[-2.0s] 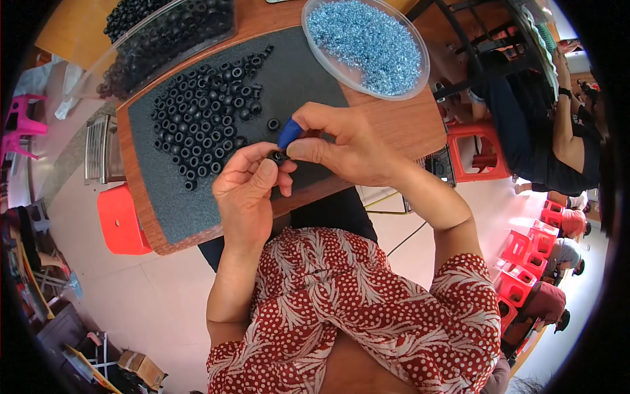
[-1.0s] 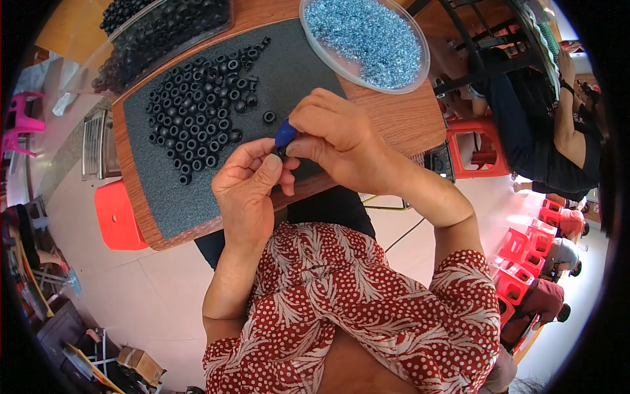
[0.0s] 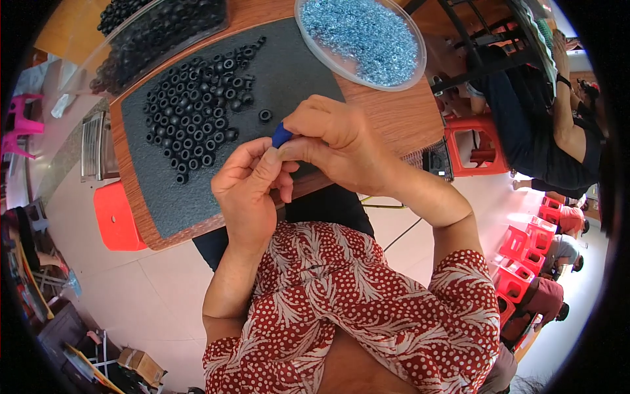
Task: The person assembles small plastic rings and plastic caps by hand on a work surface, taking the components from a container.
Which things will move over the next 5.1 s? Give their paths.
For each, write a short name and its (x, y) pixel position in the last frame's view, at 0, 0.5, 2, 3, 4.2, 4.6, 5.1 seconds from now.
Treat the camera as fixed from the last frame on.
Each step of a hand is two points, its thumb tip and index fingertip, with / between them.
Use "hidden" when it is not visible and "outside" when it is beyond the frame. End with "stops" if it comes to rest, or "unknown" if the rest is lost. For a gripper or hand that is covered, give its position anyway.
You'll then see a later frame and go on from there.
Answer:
black plastic ring: (278, 152) (279, 152) (282, 155) (282, 151) hidden (290, 161) (290, 167)
left hand: (271, 147)/(278, 141) (272, 152)/(278, 138) (278, 152)/(284, 142) (280, 150)/(286, 141) (276, 149)/(282, 144) (276, 158)/(292, 158) (282, 164)/(299, 161)
right hand: (290, 153)/(293, 143) (295, 144)/(293, 133) (299, 153)/(303, 142) (297, 148)/(301, 139) (288, 167)/(299, 151) (295, 168)/(316, 159) (301, 174)/(318, 166)

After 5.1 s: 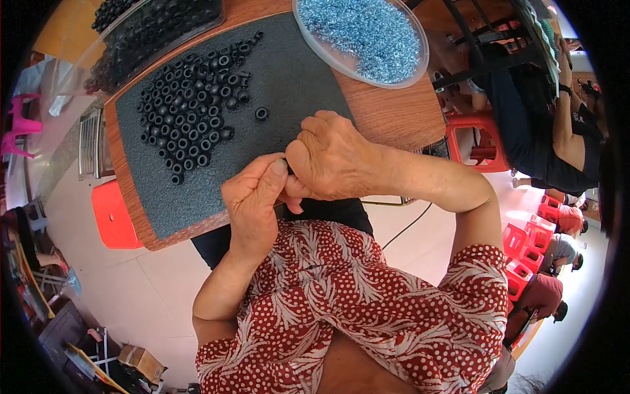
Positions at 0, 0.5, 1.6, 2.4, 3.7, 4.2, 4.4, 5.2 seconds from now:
black plastic ring: (262, 113) (262, 113) (262, 113) hidden (280, 147) (290, 155) (288, 152) (283, 146)
left hand: (278, 162)/(296, 158) (276, 160)/(286, 154) (260, 149)/(269, 146) (274, 125)/(268, 116) (274, 144)/(276, 127) (289, 153)/(292, 147) (288, 151)/(291, 145) (281, 145)/(287, 139)
right hand: (299, 172)/(316, 164) (293, 180)/(311, 162) (309, 77)/(329, 70) (309, 61)/(319, 54) (292, 152)/(297, 135) (323, 118)/(330, 99) (355, 58)/(361, 51) (352, 62)/(365, 58)

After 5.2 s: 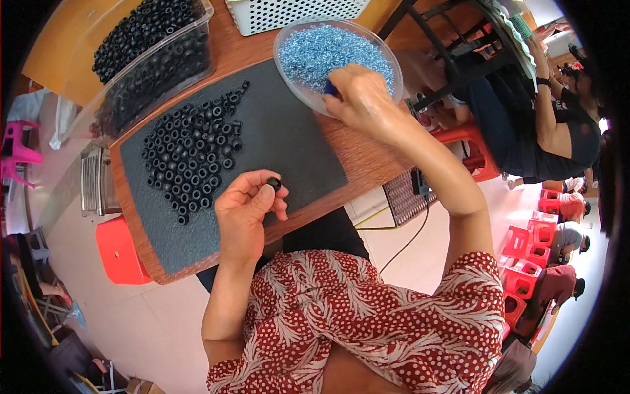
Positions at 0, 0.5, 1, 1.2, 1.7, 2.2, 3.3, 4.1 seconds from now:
black plastic ring: (274, 184) (270, 182) (267, 185) (263, 190) (260, 192) hidden (253, 184) (258, 181)
small translucent blue cap: hidden (280, 185) (272, 188) (269, 189) (262, 192) hidden hidden hidden
left hand: (271, 184)/(277, 178) (264, 184)/(270, 173) (264, 188)/(270, 176) (255, 193)/(267, 181) (252, 193)/(263, 185) unknown
right hand: (329, 101)/(341, 95) (293, 188)/(307, 177) (277, 189)/(300, 184) (269, 186)/(295, 181) (247, 122)/(247, 116) (255, 126)/(244, 117) (271, 182)/(268, 171) (268, 172)/(270, 168)

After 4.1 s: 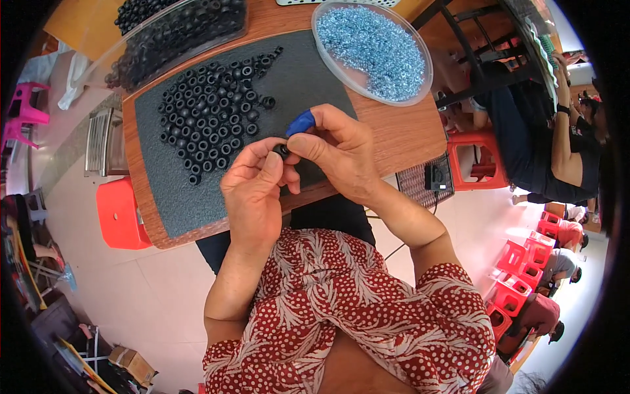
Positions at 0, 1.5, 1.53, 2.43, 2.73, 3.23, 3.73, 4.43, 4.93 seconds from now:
black plastic ring: (281, 151) (288, 153) (288, 154) (291, 159) (290, 161) (291, 161) (293, 161) (295, 164) hidden
left hand: (271, 152)/(283, 142) (276, 154)/(289, 146) (277, 154)/(290, 147) (282, 158)/(291, 149) (285, 157)/(294, 149) (288, 157)/(299, 151) (280, 159)/(289, 155) (279, 158)/(294, 156) (292, 167)/(307, 168)
right hand: (295, 142)/(296, 138) (308, 144)/(306, 131) (308, 143)/(307, 131) (303, 156)/(304, 147) (303, 158)/(306, 149) (308, 163)/(301, 147) (302, 178)/(302, 137) (301, 172)/(320, 164) (310, 184)/(324, 176)

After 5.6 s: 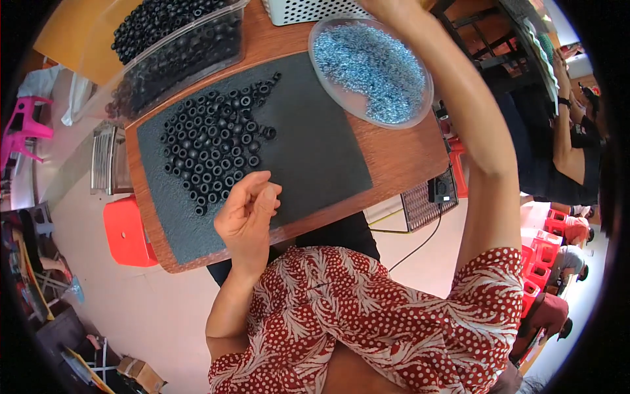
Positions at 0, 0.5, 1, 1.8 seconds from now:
black plastic ring: (269, 133) (280, 154) (290, 173) (289, 177)
left hand: (268, 188)/(265, 175) (268, 178)/(268, 168) (275, 169)/(283, 159) (284, 177)/(288, 162)
right hand: outside (279, 147)/(287, 130) (299, 186)/(301, 165) (363, 100)/(366, 90)

